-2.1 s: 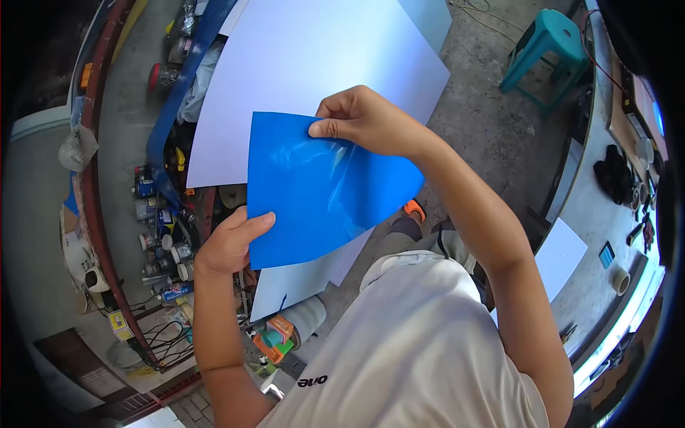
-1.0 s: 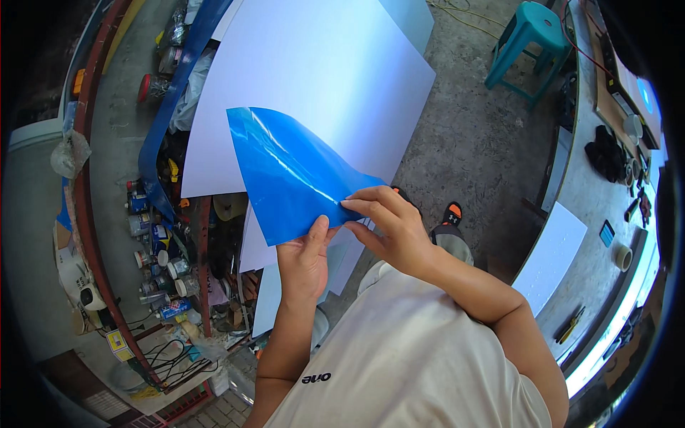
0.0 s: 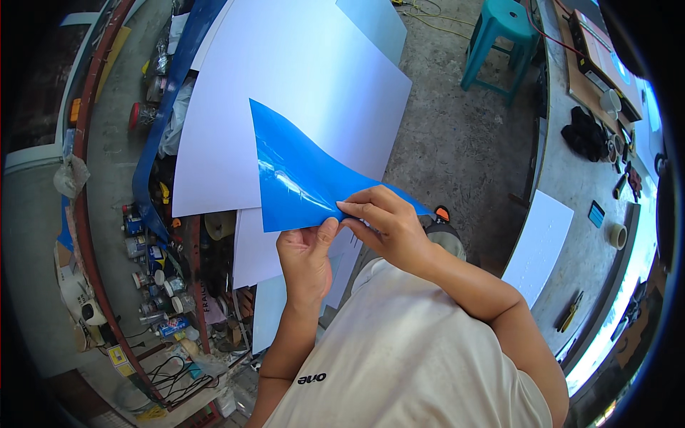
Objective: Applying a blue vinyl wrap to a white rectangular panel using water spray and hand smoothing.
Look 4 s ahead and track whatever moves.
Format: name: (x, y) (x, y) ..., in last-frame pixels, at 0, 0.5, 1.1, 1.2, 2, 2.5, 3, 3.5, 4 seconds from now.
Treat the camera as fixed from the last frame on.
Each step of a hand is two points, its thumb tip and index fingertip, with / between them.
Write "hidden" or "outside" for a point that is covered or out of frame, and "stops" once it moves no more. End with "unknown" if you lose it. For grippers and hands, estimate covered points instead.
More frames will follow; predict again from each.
blue vinyl sheet with white backing: (304, 180) (314, 181) (311, 188) (310, 191) (309, 196) (312, 189) (307, 189) (299, 182) (298, 176)
left hand: (331, 221)/(322, 205) (350, 208)/(335, 196) (350, 214)/(335, 201) (348, 216)/(332, 202) (346, 222)/(331, 208) (347, 220)/(332, 206) (342, 219)/(330, 206) (327, 211)/(320, 193) (295, 203)/(295, 185)
right hand: (351, 224)/(343, 205) (365, 215)/(358, 198) (368, 214)/(360, 206) (366, 214)/(359, 207) (370, 223)/(363, 215) (371, 221)/(365, 214) (366, 219)/(363, 209) (359, 208)/(358, 204) (369, 177)/(368, 180)

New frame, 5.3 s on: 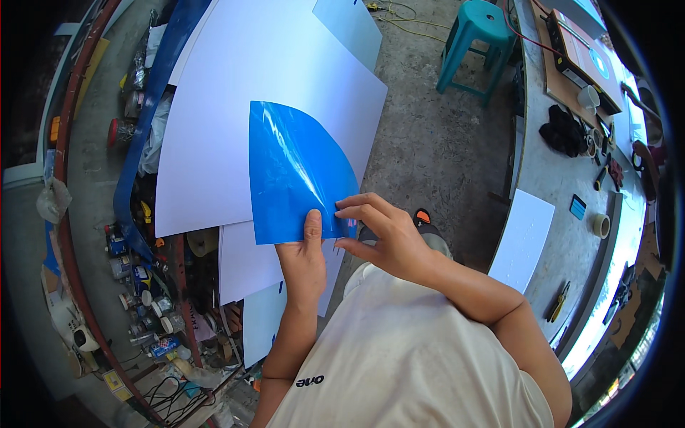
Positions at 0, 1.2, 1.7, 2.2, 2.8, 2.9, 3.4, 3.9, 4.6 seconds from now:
blue vinyl sheet with white backing: (301, 175) (303, 173) (302, 173) (310, 179) (294, 150) (293, 150) (291, 144) (291, 145) (292, 151)
left hand: (310, 214)/(300, 194) (324, 215)/(314, 199) (337, 216)/(308, 195) (344, 216)/(320, 202) (279, 190)/(273, 179) (275, 188)/(269, 176) (255, 176)/(248, 162) (229, 168)/(201, 161) (205, 166)/(155, 169)
right hand: (344, 244)/(345, 213) (364, 212)/(367, 215) (372, 211)/(373, 214) (341, 210)/(349, 192) (359, 172)/(364, 173) (363, 169)/(367, 171) (381, 158)/(383, 159) (394, 156)/(394, 160) (415, 163)/(414, 166)

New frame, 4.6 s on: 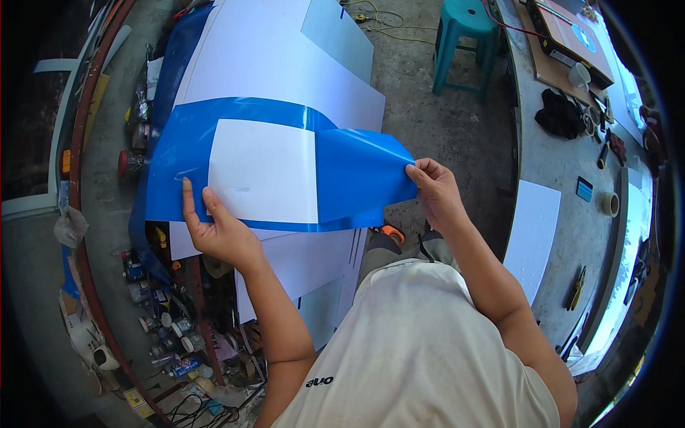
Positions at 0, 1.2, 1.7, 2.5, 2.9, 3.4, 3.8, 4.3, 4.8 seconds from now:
blue vinyl sheet with white backing: (289, 169) (316, 156) (328, 160) (341, 157) (354, 163) (352, 191) (345, 204) (348, 188) (342, 174)
left hand: (211, 191)/(166, 196) (264, 193)/(231, 174) (279, 197)/(234, 191) (285, 186)/(242, 183) (326, 192)/(302, 177) (328, 216)/(322, 209) (336, 223)/(321, 216) (337, 201)/(321, 194) (333, 187)/(318, 176)
right hand: (409, 167)/(409, 171) (422, 151)/(416, 149) (438, 181)/(438, 183) (461, 185)/(461, 185) (458, 182)/(460, 184) (401, 198)/(409, 201) (384, 218)/(391, 218) (379, 213)/(385, 212) (367, 198)/(375, 198)

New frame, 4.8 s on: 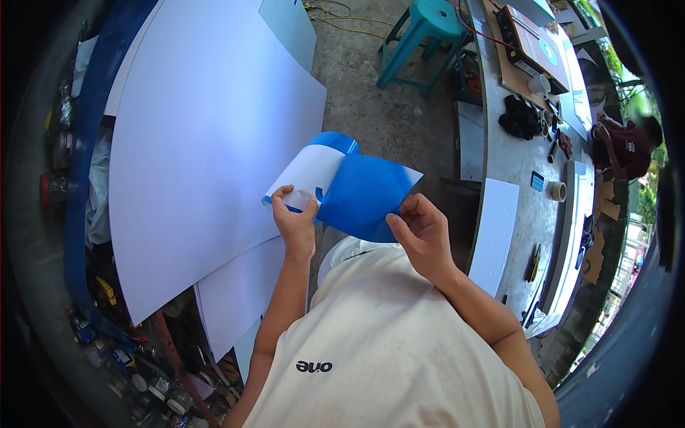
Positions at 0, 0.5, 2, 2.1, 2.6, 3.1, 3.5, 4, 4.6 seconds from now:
blue vinyl sheet with white backing: (338, 187) (337, 173) (327, 141) (327, 140) (330, 140) (326, 130) (334, 117) (346, 99) (369, 97)
left hand: (315, 199)/(294, 188) (314, 189)/(292, 173) (297, 156)/(273, 141) (296, 154)/(273, 140) (307, 152)/(274, 136) (303, 138)/(266, 119) (291, 111)/(263, 96) (286, 84)/(262, 69) (290, 66)/(262, 47)
right hand: (390, 219)/(397, 218) (386, 209)/(394, 207) (396, 179)/(399, 180) (396, 178)/(399, 179) (398, 182)/(401, 183) (407, 188)/(405, 191) (415, 187)/(411, 189) (437, 183)/(432, 184) (464, 190)/(461, 176)

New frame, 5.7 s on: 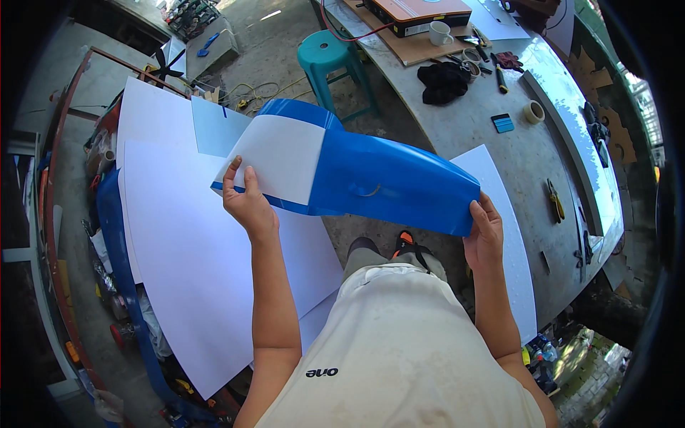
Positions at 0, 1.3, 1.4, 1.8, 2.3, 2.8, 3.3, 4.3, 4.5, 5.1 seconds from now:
blue vinyl sheet with white backing: (340, 167) (359, 132) (359, 131) (356, 123) (345, 103) (356, 99) (362, 104) (369, 112) (370, 114) (373, 108)
left hand: (251, 167)/(240, 159) (287, 101)/(273, 88) (287, 100)/(274, 88) (287, 95)/(270, 81) (258, 67)/(240, 52) (250, 48)/(225, 34) (253, 48)/(228, 33) (253, 48)/(227, 31) (249, 45)/(234, 32) (252, 52)/(228, 40)
right hand: (475, 203)/(469, 187) (494, 216)/(495, 201) (493, 219)/(496, 203) (494, 223)/(497, 207) (485, 223)/(485, 208) (493, 231)/(495, 215) (500, 241)/(501, 225) (506, 254)/(508, 238) (508, 255)/(511, 240) (507, 262)/(510, 246)

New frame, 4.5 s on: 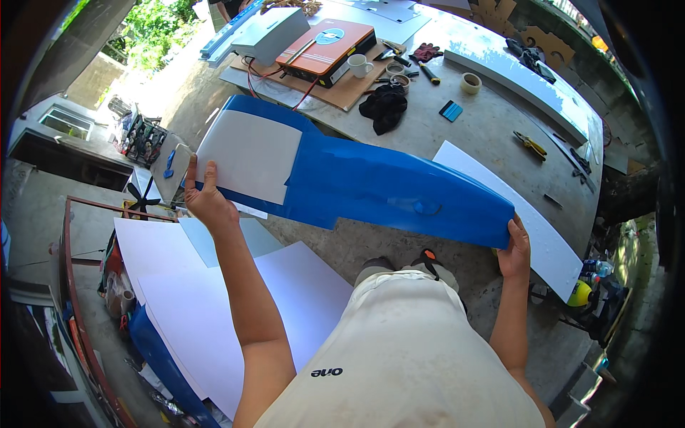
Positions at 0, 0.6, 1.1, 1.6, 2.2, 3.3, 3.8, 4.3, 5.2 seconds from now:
blue vinyl sheet with white backing: (337, 178) (337, 172) (347, 177) (363, 191) (401, 222) (421, 198) (403, 175) (391, 160) (397, 159)
left hand: (213, 163)/(195, 156) (218, 168)/(193, 164) (237, 181)/(213, 183) (269, 200)/(248, 202) (315, 237)/(293, 236) (312, 207)/(284, 210) (266, 166)/(256, 156) (267, 141)/(241, 135) (263, 134)/(243, 129)
right hand: (511, 221)/(507, 207) (514, 227)/(509, 213) (518, 242)/(514, 226) (522, 253)/(519, 238) (534, 236)/(530, 227) (552, 237)/(545, 230) (550, 232)/(544, 222) (550, 237)/(544, 226) (562, 245)/(559, 233)

